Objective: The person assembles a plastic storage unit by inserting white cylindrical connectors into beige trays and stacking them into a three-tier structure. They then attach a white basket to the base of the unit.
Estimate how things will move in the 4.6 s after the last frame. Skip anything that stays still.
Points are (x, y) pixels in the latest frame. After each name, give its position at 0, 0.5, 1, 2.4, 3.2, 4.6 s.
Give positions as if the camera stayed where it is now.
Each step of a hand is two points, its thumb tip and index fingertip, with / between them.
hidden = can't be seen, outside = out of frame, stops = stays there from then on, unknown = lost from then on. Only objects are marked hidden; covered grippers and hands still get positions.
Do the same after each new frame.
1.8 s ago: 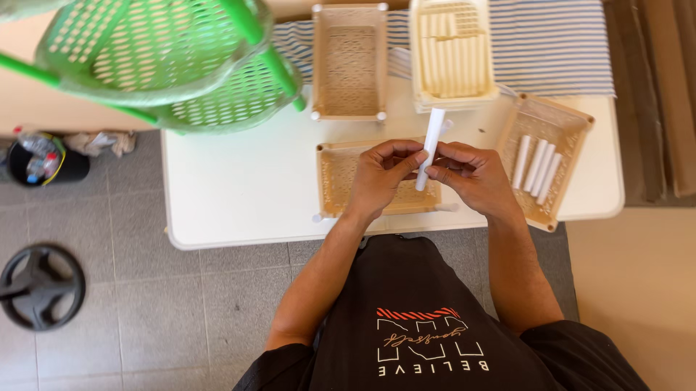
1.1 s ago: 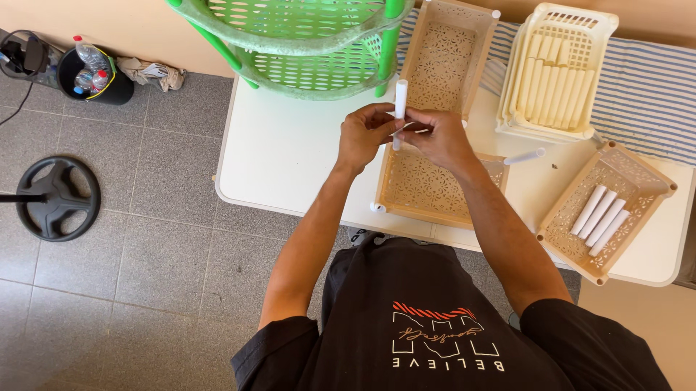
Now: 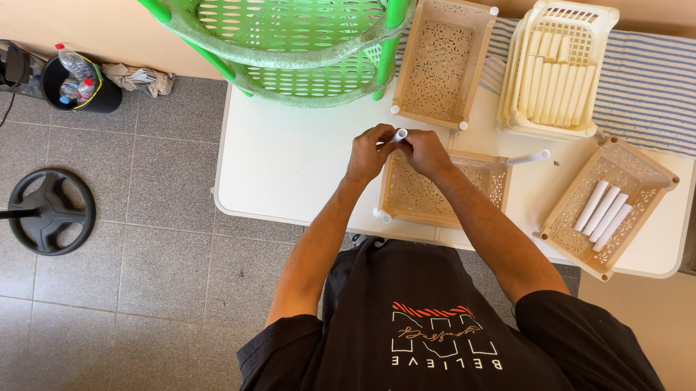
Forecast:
bunch of white cylindrical connectors: (601, 214) (601, 214) (601, 214) (574, 196) (571, 196) (525, 159)
left hand: (397, 143)/(394, 132) (400, 145)/(394, 133) (464, 156)/(458, 141) (548, 197)/(538, 195) (559, 199)/(550, 202) (507, 172)/(500, 166)
right hand: (397, 146)/(396, 139) (399, 147)/(396, 141) (447, 173)/(451, 152) (573, 211)/(581, 211) (573, 200)/(563, 201) (524, 172)/(535, 165)

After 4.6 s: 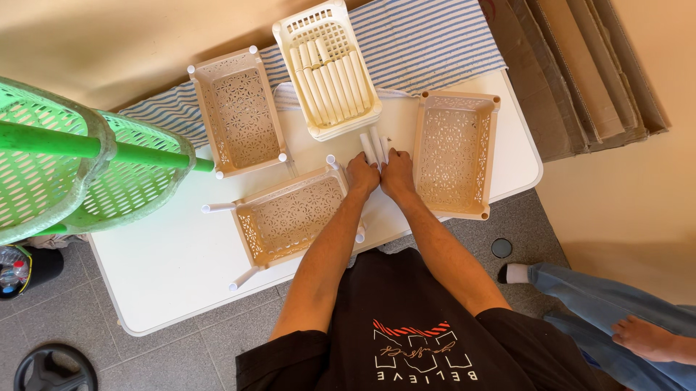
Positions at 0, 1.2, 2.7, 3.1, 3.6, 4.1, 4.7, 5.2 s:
beige perforated plastic tray: (455, 154) (458, 152) (177, 215) (165, 228) (182, 215) (182, 208) (154, 221) (141, 237)
bunch of white cylindrical connectors: (375, 151) (383, 174) stops
left hand: (374, 166)/(369, 162) (422, 134)/(407, 115) (134, 227)/(135, 207) (121, 244)/(118, 219) (139, 226)/(114, 197) (140, 225)/(123, 192) (155, 183)/(125, 159) (158, 180)/(172, 136)
right hand: (383, 162)/(390, 149) (443, 215)/(435, 222) (340, 119)/(336, 118) (340, 122)/(332, 123) (354, 127)/(343, 124) (357, 120)/(348, 107) (318, 171)/(353, 86) (251, 231)/(290, 153)

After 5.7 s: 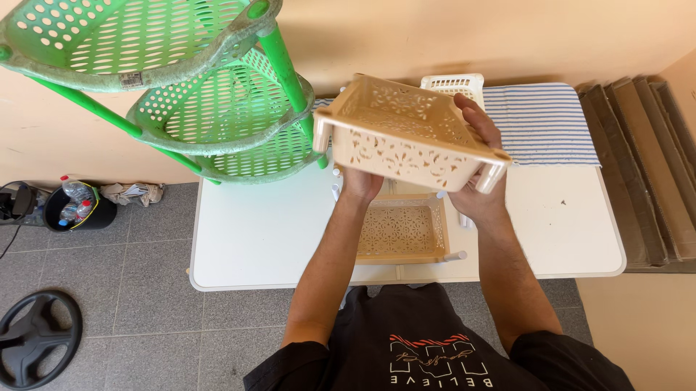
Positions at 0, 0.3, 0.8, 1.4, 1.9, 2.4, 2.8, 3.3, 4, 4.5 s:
beige perforated plastic tray: (409, 133) (406, 116) (403, 114) (432, 119) (424, 126) (424, 136) (439, 153) (425, 172) (406, 208) (401, 207)
left hand: (355, 133)/(373, 119) (402, 190)/(313, 135) (411, 155)/(300, 127) (341, 153)/(355, 116) (317, 138)/(355, 100) (317, 162)/(340, 114) (340, 196)/(333, 135) (327, 186)/(326, 163) (329, 220)/(326, 202) (331, 221)/(326, 203)
right hand: (427, 166)/(465, 110) (433, 144)/(462, 112) (416, 159)/(457, 112) (556, 125)/(540, 90) (528, 138)/(545, 99) (588, 139)/(545, 96) (555, 153)/(562, 94) (529, 157)/(523, 135) (479, 191)/(471, 177) (472, 193)/(465, 178)

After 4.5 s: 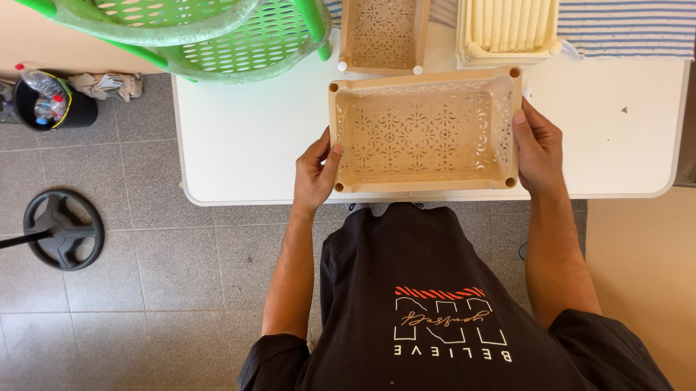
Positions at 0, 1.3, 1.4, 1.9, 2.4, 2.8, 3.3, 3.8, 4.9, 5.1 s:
left hand: (339, 146)/(334, 124) (335, 115)/(322, 82) (343, 109)/(330, 79) (340, 103)/(342, 81) (337, 101)/(344, 84) (333, 103)/(327, 72) (339, 97)/(342, 78) (343, 109)/(339, 76) (338, 103)/(339, 83) (317, 132)/(321, 123)
right hand: (519, 114)/(512, 94) (489, 103)/(515, 63) (486, 99)/(504, 65) (491, 94)/(498, 73) (494, 92)/(494, 78) (489, 103)/(505, 68) (486, 108)/(505, 72) (492, 105)/(506, 72) (497, 105)/(517, 65) (518, 124)/(514, 117)

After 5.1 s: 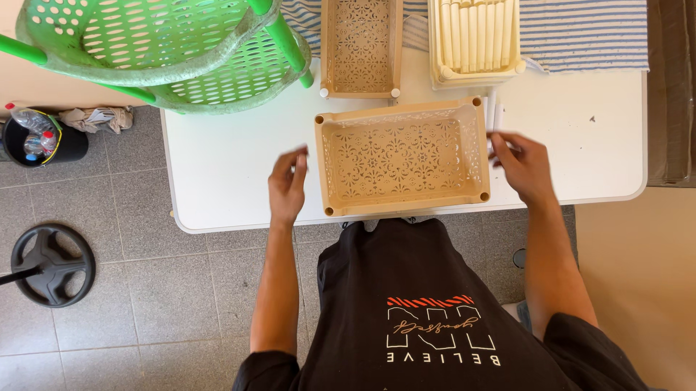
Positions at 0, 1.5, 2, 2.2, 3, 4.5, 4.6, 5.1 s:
white cylindrical connector: hidden hidden hidden hidden (498, 118) (583, 112) (583, 111) (439, 121)
left hand: (301, 159)/(305, 149) (331, 203)/(326, 190) (324, 197)/(330, 189) (324, 197)/(331, 194) (431, 191)/(431, 186) (568, 153)/(562, 128) (563, 144)/(560, 117) (430, 140)/(430, 121)
right hand: (493, 140)/(489, 133) (482, 188)/(473, 186) (483, 188)/(474, 186) (482, 188)/(473, 185) (530, 143)/(527, 141) (578, 135)/(572, 121) (577, 136)/(573, 117) (445, 150)/(440, 120)

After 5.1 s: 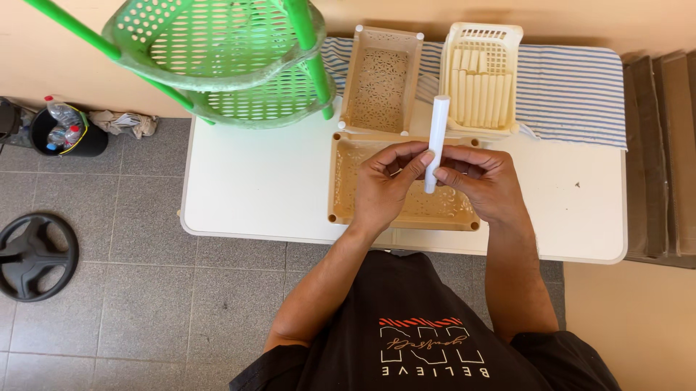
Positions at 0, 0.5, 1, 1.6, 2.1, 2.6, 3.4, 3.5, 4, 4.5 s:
white cylindrical connector: (436, 144) (393, 147) (350, 97) (338, 116) (339, 120) (327, 121) stops
white cylindrical connector: hidden hidden hidden hidden hidden hidden (472, 153) (475, 153) (535, 140) (470, 144)
left hand: (427, 159)/(429, 145) (389, 160)/(390, 145) (346, 115)/(345, 95) (339, 129)/(335, 116) (340, 132)/(337, 118) (499, 163)/(503, 150) (482, 167)/(473, 167) (488, 164)/(478, 164) (533, 150)/(530, 136) (478, 150)/(469, 142)
right hand: (439, 172)/(437, 147) (402, 174)/(397, 148) (351, 124)/(343, 100) (340, 133)/(334, 122) (340, 136)/(337, 126) (491, 149)/(492, 136) (475, 171)/(476, 174) (476, 171)/(477, 173) (536, 159)/(540, 143) (482, 160)/(471, 149)

